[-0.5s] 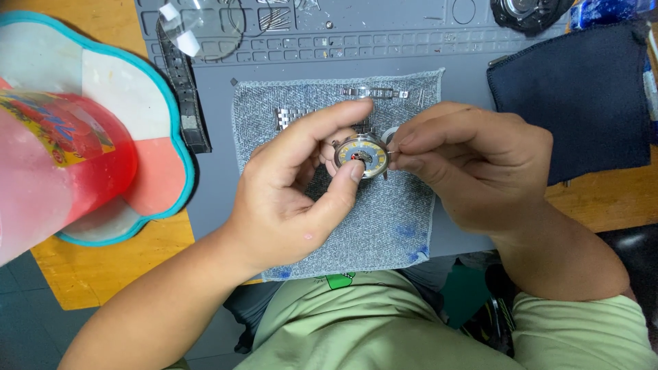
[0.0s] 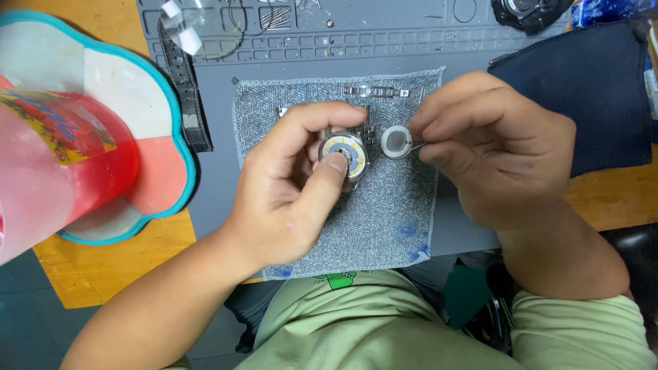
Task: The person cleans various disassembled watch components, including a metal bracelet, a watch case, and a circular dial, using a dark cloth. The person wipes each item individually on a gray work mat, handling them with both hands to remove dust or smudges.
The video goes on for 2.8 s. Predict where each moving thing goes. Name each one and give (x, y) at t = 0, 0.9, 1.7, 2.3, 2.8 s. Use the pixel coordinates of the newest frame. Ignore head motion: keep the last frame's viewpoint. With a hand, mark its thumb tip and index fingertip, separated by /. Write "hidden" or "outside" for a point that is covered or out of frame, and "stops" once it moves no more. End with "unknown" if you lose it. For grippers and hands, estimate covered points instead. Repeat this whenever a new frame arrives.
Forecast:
silver watch case with dial: (342, 157) (342, 182) (356, 256) (356, 246) (352, 236)
dark navy cloth: (581, 95) (590, 87) (364, 248) (383, 275) (402, 287)
small metal watch crown and stem: (417, 145) (397, 170) hidden hidden hidden
left hand: (338, 154)/(359, 125) (384, 175)/(388, 177) (400, 268)/(408, 263) (390, 254)/(390, 262) (395, 254)/(412, 247)
right hand: (422, 150)/(430, 135) (502, 149)/(503, 120) (407, 277)/(417, 243) (433, 271)/(409, 246) (464, 251)/(457, 235)

